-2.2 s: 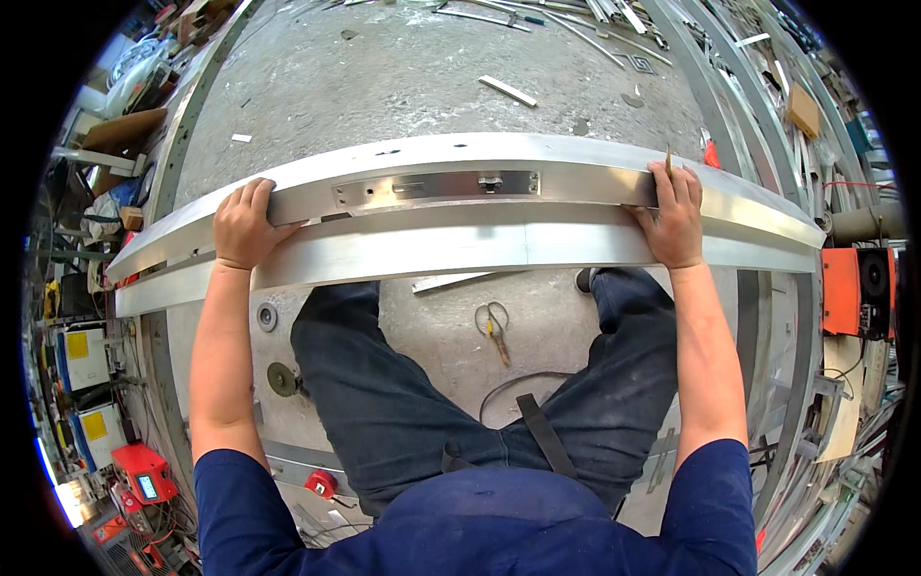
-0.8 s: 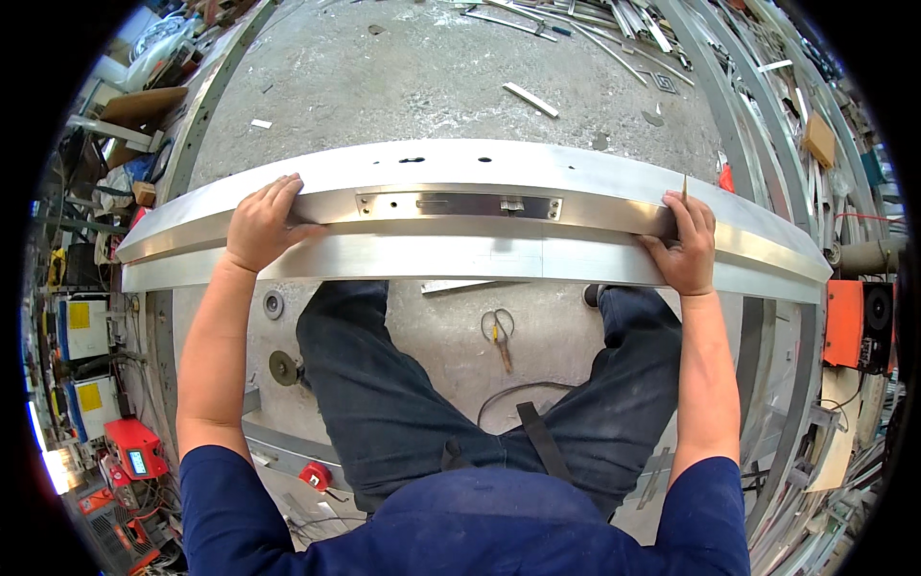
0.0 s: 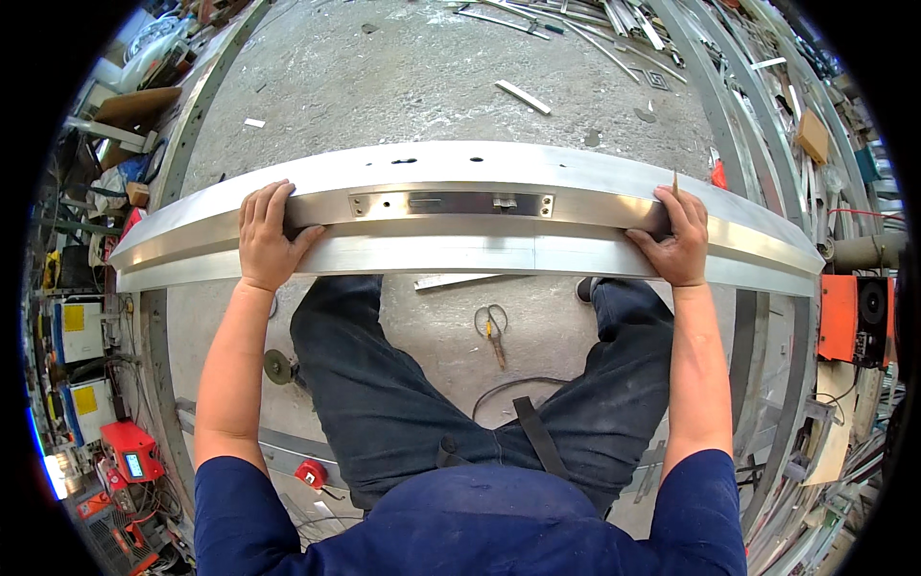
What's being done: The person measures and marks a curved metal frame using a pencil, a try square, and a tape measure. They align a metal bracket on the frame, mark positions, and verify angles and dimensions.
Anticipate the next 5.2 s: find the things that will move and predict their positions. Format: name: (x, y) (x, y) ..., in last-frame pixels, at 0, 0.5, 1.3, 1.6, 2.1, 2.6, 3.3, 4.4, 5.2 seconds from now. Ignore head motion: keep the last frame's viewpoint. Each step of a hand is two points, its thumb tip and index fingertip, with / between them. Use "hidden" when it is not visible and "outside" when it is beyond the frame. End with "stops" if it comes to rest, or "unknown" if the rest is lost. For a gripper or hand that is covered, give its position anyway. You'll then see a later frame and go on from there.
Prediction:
long metal frame profile with lock plate: (468, 184) (461, 183) (456, 182) (495, 192) (502, 177) (451, 163) (637, 195) (599, 199) (569, 197)
wooden pencil: (675, 184) (674, 184) (673, 187) (732, 225) (791, 273) (821, 306) hidden hidden hidden
left hand: (314, 225)/(292, 182) (316, 226)/(289, 185) (315, 224)/(285, 187) (296, 231)/(269, 197) (289, 216)/(268, 179) (259, 230)/(244, 188) (230, 238)/(224, 196) (238, 241)/(244, 258) (240, 256)/(265, 244)
right hand: (633, 231)/(657, 191) (629, 229)/(656, 190) (631, 233)/(656, 192) (608, 235)/(638, 194) (615, 229)/(665, 187) (823, 291)/(820, 295) (822, 261)/(814, 266) (824, 282)/(827, 281) (821, 281)/(823, 282)

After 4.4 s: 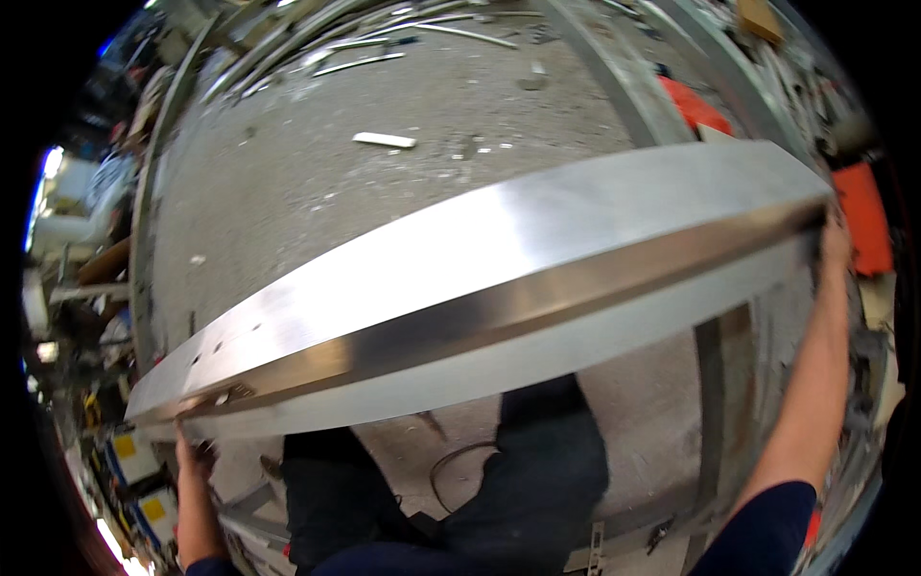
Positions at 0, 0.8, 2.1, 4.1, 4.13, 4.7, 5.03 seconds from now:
long metal frame profile with lock plate: (295, 346) (285, 347) (280, 347) (497, 222) (497, 222) (516, 236) (521, 241)
left hand: (188, 402)/(203, 405) (188, 416)/(204, 398) (193, 414)/(207, 396) (497, 238)/(528, 119) (507, 245)/(536, 128) (559, 231)/(548, 174) (563, 234)/(556, 177)
right hand: (845, 205)/(848, 200) (840, 202)/(843, 201) (846, 198)/(845, 200) (807, 225)/(776, 224) (807, 224)/(777, 225) (794, 216)/(775, 227) (794, 217)/(774, 226)

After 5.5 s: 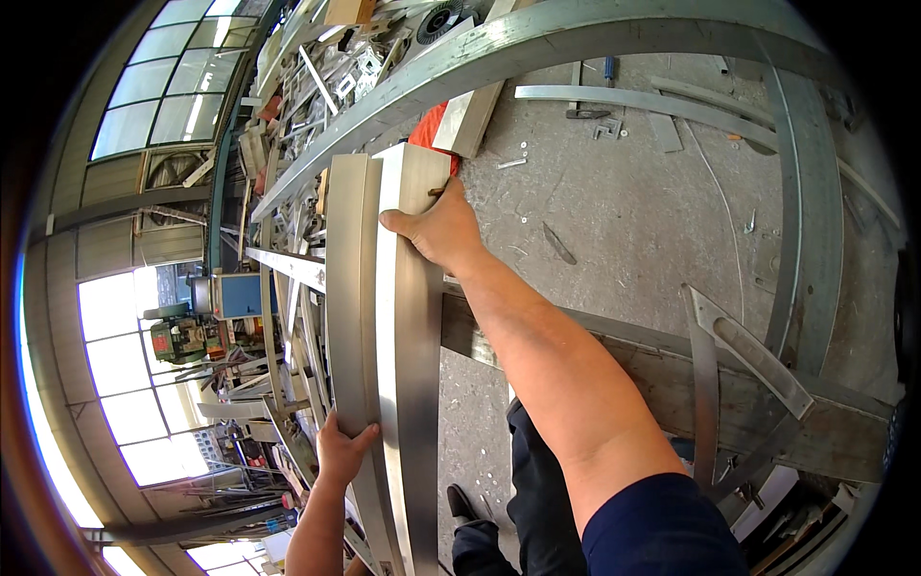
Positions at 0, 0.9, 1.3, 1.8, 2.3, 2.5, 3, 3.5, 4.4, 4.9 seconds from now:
long metal frame profile with lock plate: (364, 454) (364, 457) (367, 460) (367, 461) (364, 458) (364, 459) (369, 463) (367, 461) (395, 431) (399, 545)
triangular metal try square: (727, 360) (727, 360) (727, 360) (727, 360) (727, 360) (727, 360) (727, 360) (727, 360) (727, 360) (751, 293)
wooden pencil: (436, 192) (436, 193) (436, 191) (436, 191) (437, 190) (436, 192) (438, 192) (439, 190) (475, 185) hidden
left hand: (373, 428)/(355, 410) (374, 429)/(355, 409) (373, 429)/(356, 411) (374, 428)/(359, 411) (374, 428)/(357, 410) (374, 429)/(357, 410) (374, 428)/(358, 411) (375, 428)/(359, 411) (400, 496)/(343, 464) outside
right hand: (383, 220)/(440, 189) (383, 220)/(441, 190) (385, 220)/(443, 188) (384, 219)/(443, 187) (384, 218)/(443, 186) (384, 220)/(442, 188) (386, 219)/(442, 189) (388, 218)/(444, 187) (418, 207)/(484, 162) (763, 351)/(770, 315)

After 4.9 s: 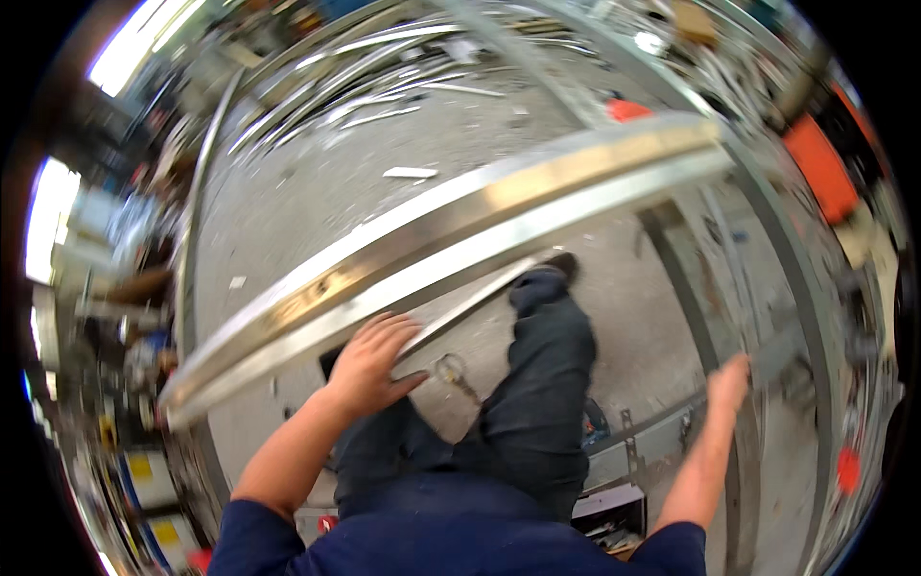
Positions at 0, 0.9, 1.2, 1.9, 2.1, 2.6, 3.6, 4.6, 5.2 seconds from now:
triangular metal try square: (738, 338) (351, 409) (294, 346) (283, 321) (285, 310) (291, 305) (290, 295) stops
wooden pencil: hidden hidden (453, 338) (498, 331) (499, 331) (498, 331) (503, 329) (506, 328) (511, 328)
left hand: (419, 379)/(416, 331) (354, 430)/(344, 421) (279, 389)/(274, 384) (274, 337)/(266, 333) (277, 322)/(271, 321) (283, 314)/(278, 314) (282, 305)/(278, 301) (315, 332)/(266, 294) (312, 328)/(267, 296)
right hand: (722, 367)/(734, 356) (371, 405)/(354, 393) (440, 354)/(433, 326) (484, 348)/(486, 326) (485, 348)/(488, 326) (484, 347)/(486, 326) (490, 346)/(491, 326) stops

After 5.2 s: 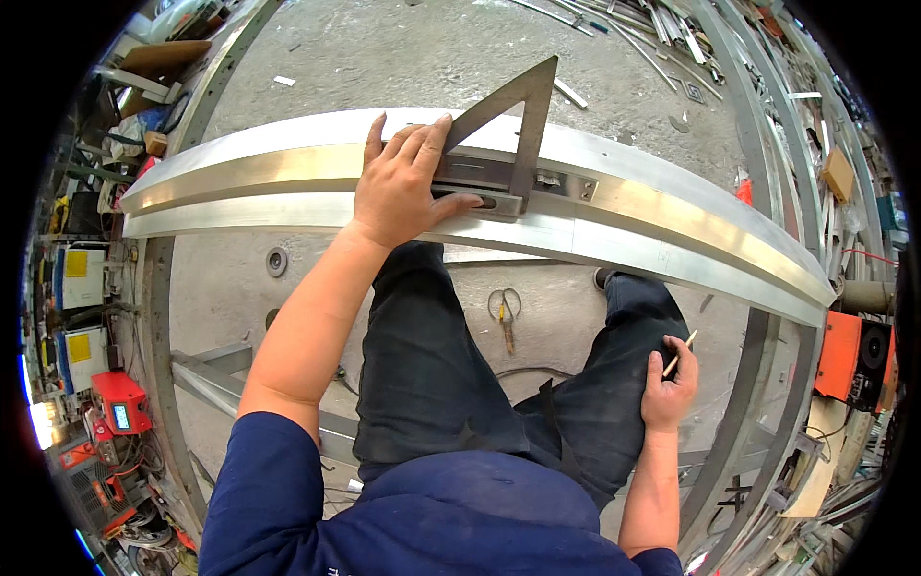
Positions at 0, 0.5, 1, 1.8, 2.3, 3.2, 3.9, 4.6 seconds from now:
triangular metal try square: (501, 151) (500, 149) (500, 148) (487, 146) (537, 294) (635, 200) (615, 182) (600, 177)
wooden pencil: (679, 354) (678, 353) (677, 354) (677, 352) (620, 374) (695, 262) (695, 216) (685, 205)
left hand: (478, 201)/(445, 114) (478, 200)/(447, 116) (477, 201)/(444, 116) (438, 169)/(424, 149) (531, 336)/(545, 326) (406, 181)/(383, 135) (400, 166)/(359, 127) (399, 168)/(357, 130)
right hand: (654, 355)/(668, 340) (656, 353)/(671, 338) (655, 353)/(670, 339) (652, 354)/(668, 339) (569, 400)/(607, 360) (677, 252)/(680, 239) (651, 222)/(669, 205) (641, 212)/(658, 198)

